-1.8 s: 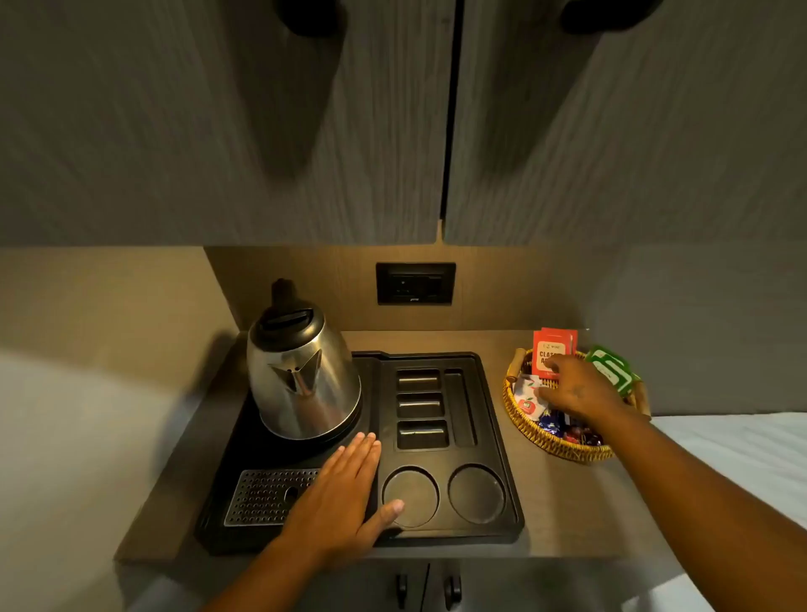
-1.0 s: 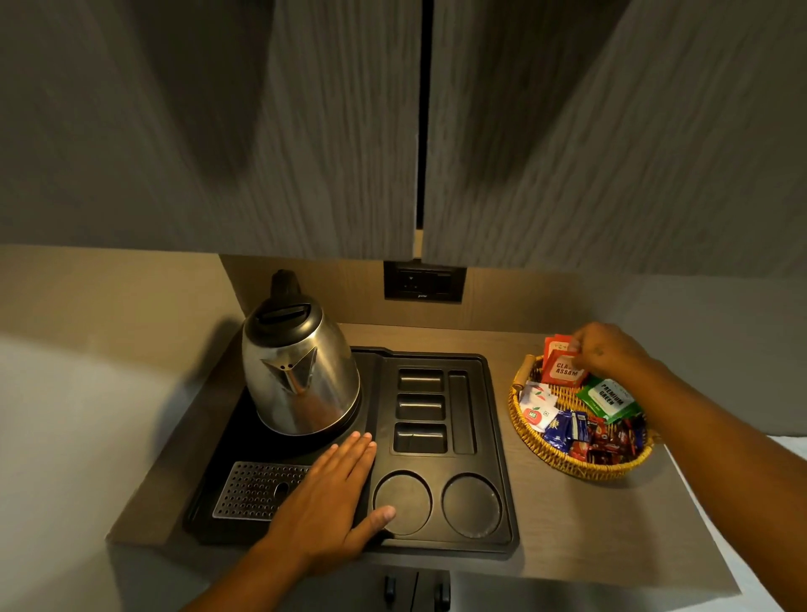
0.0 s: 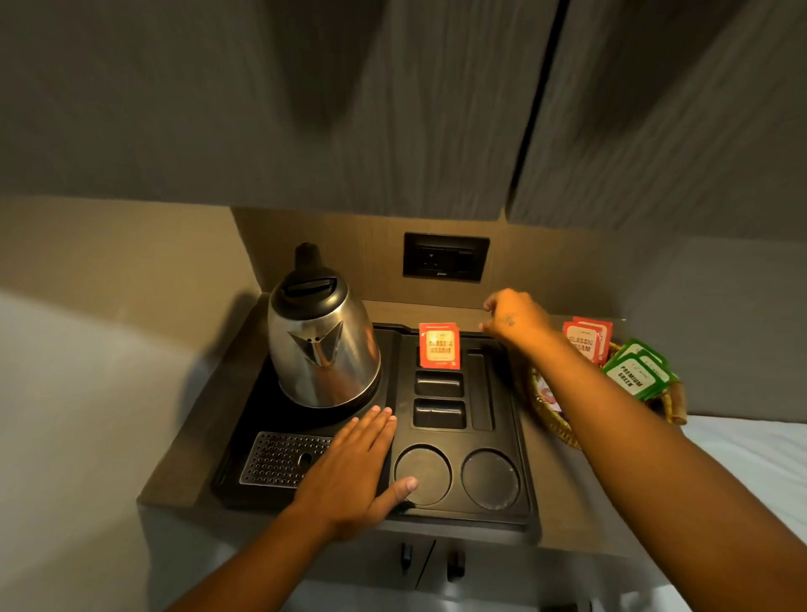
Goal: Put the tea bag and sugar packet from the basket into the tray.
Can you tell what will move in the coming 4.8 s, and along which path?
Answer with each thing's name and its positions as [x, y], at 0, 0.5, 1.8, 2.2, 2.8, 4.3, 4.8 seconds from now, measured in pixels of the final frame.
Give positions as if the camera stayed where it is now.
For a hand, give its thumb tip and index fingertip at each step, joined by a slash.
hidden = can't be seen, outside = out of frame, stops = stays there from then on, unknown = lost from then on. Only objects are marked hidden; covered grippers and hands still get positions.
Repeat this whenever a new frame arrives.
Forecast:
green Premium Green tea bags: [634, 375] [622, 369] [433, 368] stops
white sugar packets: [547, 394] [547, 394] [547, 394] [547, 394] [547, 373] [441, 409] [441, 409]
blue sachets: [578, 409] [578, 409] [578, 409] [578, 409] [578, 409] [565, 384] [475, 365]
right hand: [481, 327]/[484, 315] [611, 385]/[652, 365] [432, 356]/[431, 354] [541, 354]/[544, 340] [550, 367]/[547, 368] [541, 380]/[565, 385] [464, 361]/[484, 362]

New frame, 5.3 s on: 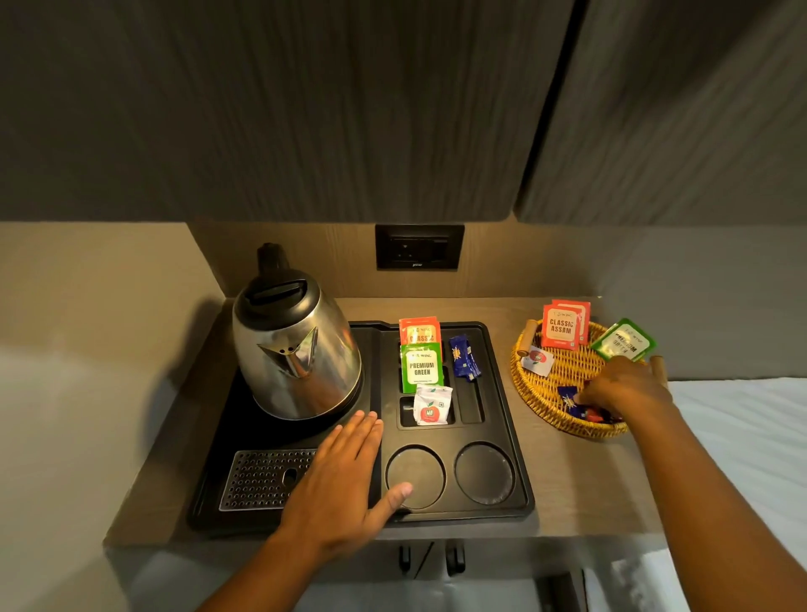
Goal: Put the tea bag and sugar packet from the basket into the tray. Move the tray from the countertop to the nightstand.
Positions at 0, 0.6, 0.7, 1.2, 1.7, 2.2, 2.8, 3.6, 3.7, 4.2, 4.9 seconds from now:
red Classic Assam tea bags: [420, 333] [420, 333] [420, 333] [420, 333] [420, 333] [420, 333] [420, 333] [436, 317] [467, 318] outside hidden
green Premium Green tea bags: [421, 367] [421, 367] [421, 367] [421, 367] [421, 367] [421, 367] [421, 367] [436, 355] [464, 359] outside hidden
white sugar packets: [431, 405] [431, 405] [431, 405] [431, 405] [431, 405] [431, 405] [431, 405] [445, 394] [472, 402] outside hidden
blue sachets: [464, 358] [464, 358] [464, 358] [464, 358] [464, 358] [464, 358] [464, 358] [485, 347] [518, 354] outside hidden
red coffee sachets: [598, 413] [600, 386] [602, 370] [642, 325] [466, 396] [466, 395] [466, 395] [486, 393] [519, 405] outside hidden
black tray: [366, 423] [366, 423] [366, 423] [366, 423] [366, 423] [366, 423] [373, 424] [369, 415] [391, 421] outside hidden
steel electric kettle: [295, 344] [295, 344] [295, 344] [295, 344] [295, 344] [295, 344] [295, 344] [296, 307] [319, 300] outside hidden
left hand: [407, 481]/[381, 412] [407, 481]/[381, 413] [407, 482]/[380, 413] [407, 482]/[381, 414] [406, 481]/[380, 414] [391, 470]/[368, 421] [237, 383]/[231, 402] [217, 362]/[216, 378] [234, 360]/[235, 374] [638, 546]/[600, 548] unknown
right hand: [577, 400]/[603, 387] [586, 374]/[610, 370] [588, 365]/[613, 364] [627, 316]/[639, 334] [454, 391]/[472, 384] [486, 386]/[503, 396] [497, 382]/[500, 407] [527, 383]/[528, 399] [563, 397]/[562, 410] outside unknown

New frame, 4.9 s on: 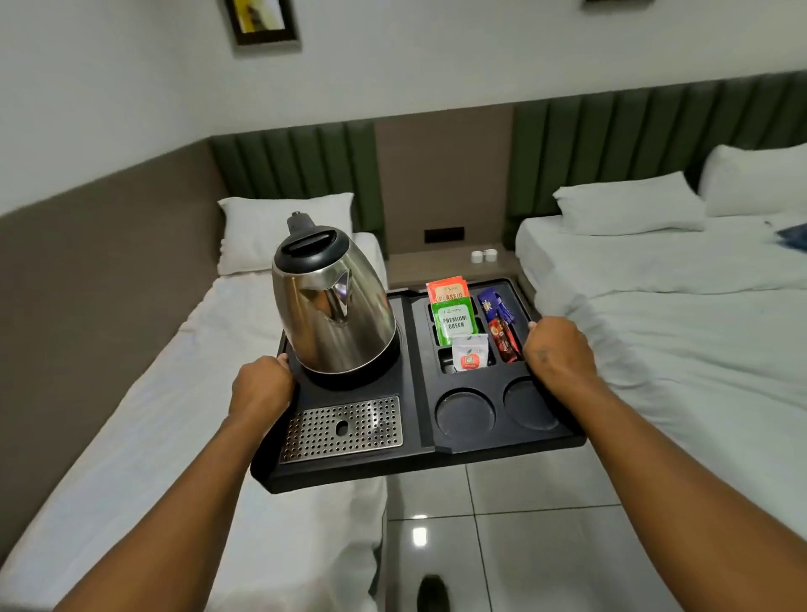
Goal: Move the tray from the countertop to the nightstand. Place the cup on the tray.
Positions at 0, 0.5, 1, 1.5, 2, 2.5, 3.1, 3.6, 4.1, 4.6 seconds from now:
red Classic Assam tea bags: [448, 291] [446, 222] [440, 187] [439, 197] [438, 239] [438, 249] stops
green Premium Green tea bags: [454, 321] [448, 239] [441, 196] [440, 203] [438, 244] [439, 253] stops
white sugar packets: [469, 352] [458, 262] [447, 213] [445, 217] [443, 255] stops
blue sachets: [494, 307] [478, 237] [461, 200] [456, 208] [452, 247] stops
red coffee sachets: [504, 339] [482, 256] [463, 210] [457, 215] [452, 252] stops
black tray: [411, 379] [418, 270] [420, 214] [424, 216] [426, 254] stops
steel electric kettle: [332, 303] [372, 217] [392, 179] [402, 195] [408, 240] [410, 251] stops
white cup: [477, 256] [477, 256] [477, 256] [477, 256] [477, 256] [477, 256] [477, 256] [478, 255] [449, 259] [440, 266]
white cup: [490, 255] [490, 255] [490, 255] [490, 255] [490, 255] [490, 255] [490, 255] [489, 256] [463, 253] [453, 264]
left hand: [278, 354]/[276, 379] [337, 246]/[334, 265] [367, 200]/[366, 213] [384, 206]/[383, 216] [394, 254]/[394, 256] [396, 264]/[396, 266] [411, 260]/[405, 267] [481, 260]/[474, 252] [452, 263]/[447, 255] [444, 270]/[438, 262]
right hand: [538, 326]/[539, 340] [497, 237]/[500, 247] [474, 197]/[477, 209] [464, 204]/[466, 213] [459, 247]/[461, 253] [458, 255]/[460, 261] [468, 251]/[470, 252] [485, 261]/[492, 251] [456, 258]/[464, 250] [449, 270]/[455, 260]

